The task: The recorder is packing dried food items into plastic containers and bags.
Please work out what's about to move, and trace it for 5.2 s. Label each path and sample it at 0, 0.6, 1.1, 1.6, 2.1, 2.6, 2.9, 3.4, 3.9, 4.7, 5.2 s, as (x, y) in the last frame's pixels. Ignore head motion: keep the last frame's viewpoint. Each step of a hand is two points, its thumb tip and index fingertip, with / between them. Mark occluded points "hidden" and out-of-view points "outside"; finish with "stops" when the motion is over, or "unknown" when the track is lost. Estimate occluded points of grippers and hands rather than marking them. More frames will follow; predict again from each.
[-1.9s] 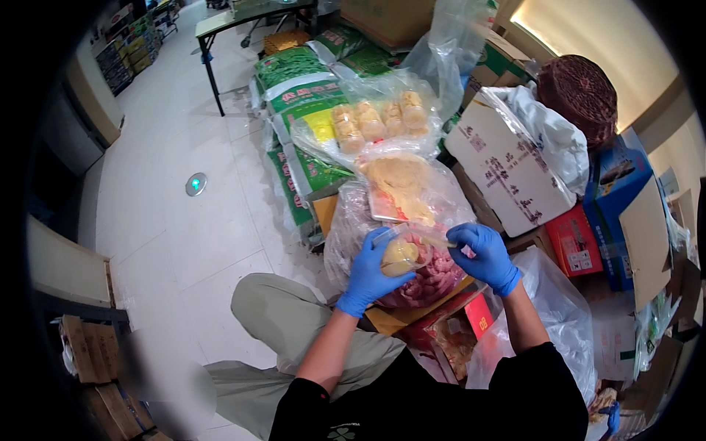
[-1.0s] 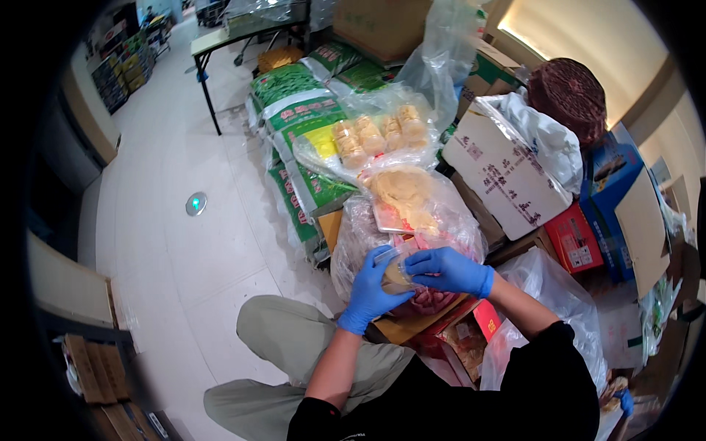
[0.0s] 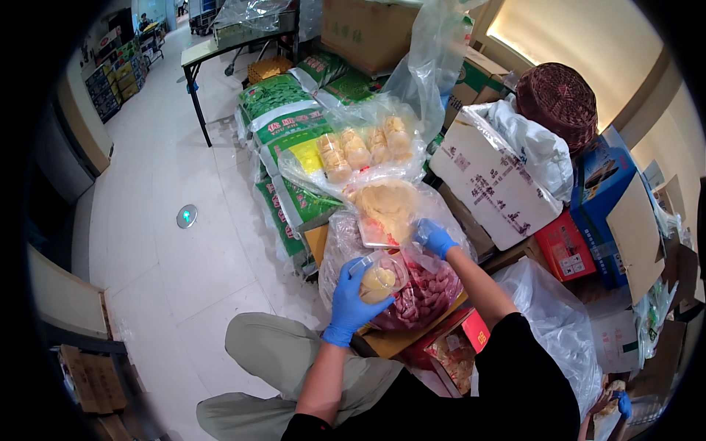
clear plastic jar of dried slices: (381, 280) (382, 283) (389, 282) (382, 286) (371, 275) (362, 282) stops
clear plastic jar lid: (363, 263) (365, 265) (373, 266) (361, 272) (347, 260) (344, 268) (343, 268) (345, 269) (337, 274) (339, 274) (346, 268)
left hand: (389, 294)/(369, 261) (393, 296)/(373, 262) (401, 297)/(380, 259) (395, 297)/(368, 263) (383, 285)/(352, 257) (370, 292)/(345, 260) (366, 293)/(344, 260) (374, 293)/(346, 262) stops
right hand: (411, 236)/(409, 224) (423, 232)/(422, 225) (402, 272)/(398, 255) (417, 279)/(402, 268) (428, 234)/(425, 232) (382, 285)/(377, 276) (375, 282)/(373, 275) (380, 280)/(377, 275) (404, 298)/(403, 293) (436, 244)/(427, 246) (399, 229)/(400, 217)

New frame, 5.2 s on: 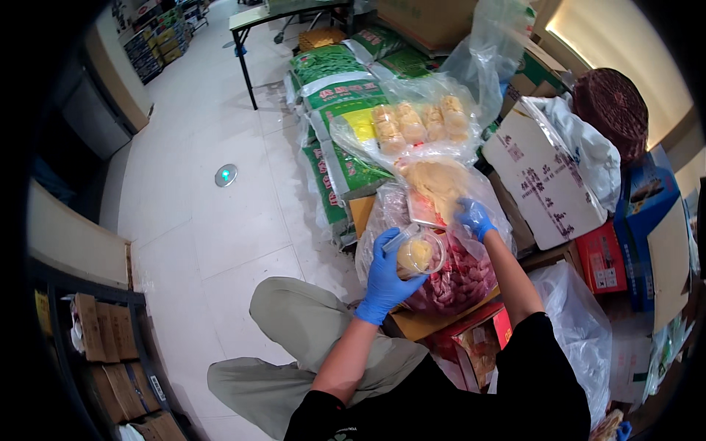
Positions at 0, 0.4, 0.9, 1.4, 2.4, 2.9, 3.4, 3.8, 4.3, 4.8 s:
clear plastic jar lid: (399, 238) (398, 239) (410, 240) (406, 240) (388, 239) (382, 237) (391, 233) (390, 235) (388, 239) (410, 236)
left hand: (426, 270)/(404, 233) (425, 270)/(405, 232) (434, 273)/(415, 233) (429, 275)/(409, 233) (422, 265)/(397, 230) (419, 260)/(392, 226) (425, 258)/(401, 222) (419, 261)/(394, 227) (419, 267)/(397, 233) (435, 267)/(418, 232)
right hand: (453, 209)/(456, 197) (461, 202)/(461, 195) (493, 234)/(492, 223) (430, 256)/(430, 245) (455, 206)/(456, 189) (438, 184)/(447, 166) (427, 184)/(437, 167) (433, 184)/(440, 185) (460, 193)/(462, 193) (495, 215)/(495, 214)

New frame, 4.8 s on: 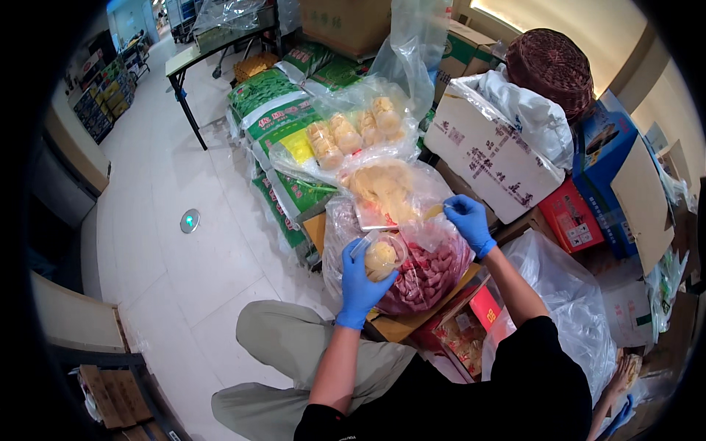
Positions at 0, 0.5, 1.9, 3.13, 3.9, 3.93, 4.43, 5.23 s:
clear plastic jar of dried slices: (382, 258) (392, 259) (384, 268) (375, 263) (375, 258) (377, 257) (375, 255) (386, 275)
clear plastic jar lid: (362, 245) (371, 245) (365, 251) (350, 249) (352, 245) (354, 244) (353, 243) (375, 251)
pale yellow dried slice: (434, 211) (399, 239) hidden hidden hidden hidden hidden hidden
left hand: (394, 269)/(368, 239) (403, 272)/(376, 238) (399, 281)/(371, 242) (389, 275)/(357, 248) (392, 270)/(360, 241) (391, 270)/(359, 242) (387, 265)/(358, 238) (398, 287)/(380, 249)
right hand: (445, 204)/(445, 203) (414, 242)/(412, 235) (393, 252)/(386, 243) (414, 206)/(408, 198) (388, 190)/(386, 181) (389, 192)/(385, 184) (425, 202)/(426, 205) (406, 278)/(400, 275)

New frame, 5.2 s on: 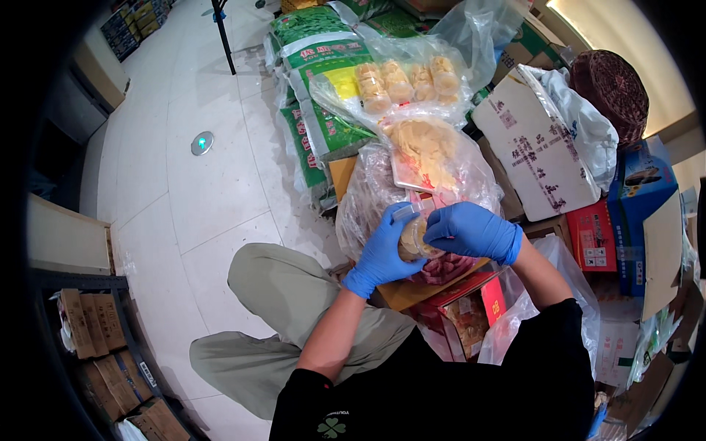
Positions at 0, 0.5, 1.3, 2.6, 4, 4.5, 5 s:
clear plastic jar of dried slices: (416, 239) (401, 234) (408, 228) (418, 220) (230, 368) (237, 367) (240, 371)
clear plastic jar lid: (410, 211) (394, 207) (391, 203) (402, 196) (199, 354) (206, 352) (206, 356)
left hand: (425, 255)/(417, 209) (414, 251)/(404, 206) (414, 244)/(397, 203) (424, 237)/(406, 195) (251, 374)/(200, 358) (256, 374)/(204, 354) (262, 376)/(206, 360)
right hand: (438, 247)/(432, 242) (421, 250)/(416, 244) (424, 167)/(431, 152) (465, 215)/(469, 204) (250, 361)/(229, 372) (243, 350)/(223, 360) (252, 354)/(231, 378)

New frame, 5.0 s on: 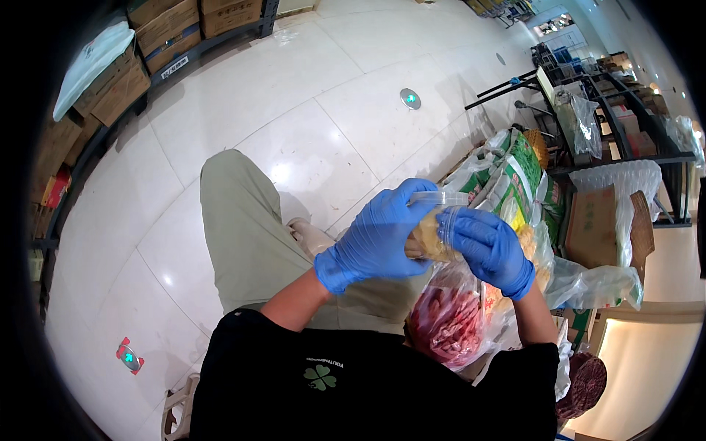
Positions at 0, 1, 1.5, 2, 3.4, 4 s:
clear plastic jar of dried slices: (435, 234) (438, 246) (422, 239) (333, 167) (437, 234) (450, 287)
clear plastic jar lid: (439, 198) (445, 215) (430, 208) (345, 119) (445, 195) (464, 265)
left hand: (425, 254)/(437, 199) (429, 270)/(448, 220) (420, 258)/(432, 210) (351, 160)/(342, 133) (442, 258)/(444, 204) (449, 300)/(459, 269)
right hand: (459, 244)/(442, 230) (457, 277)/(455, 263) (464, 253)/(456, 242) (395, 143)/(392, 140) (496, 328)/(491, 321) (489, 312)/(499, 306)

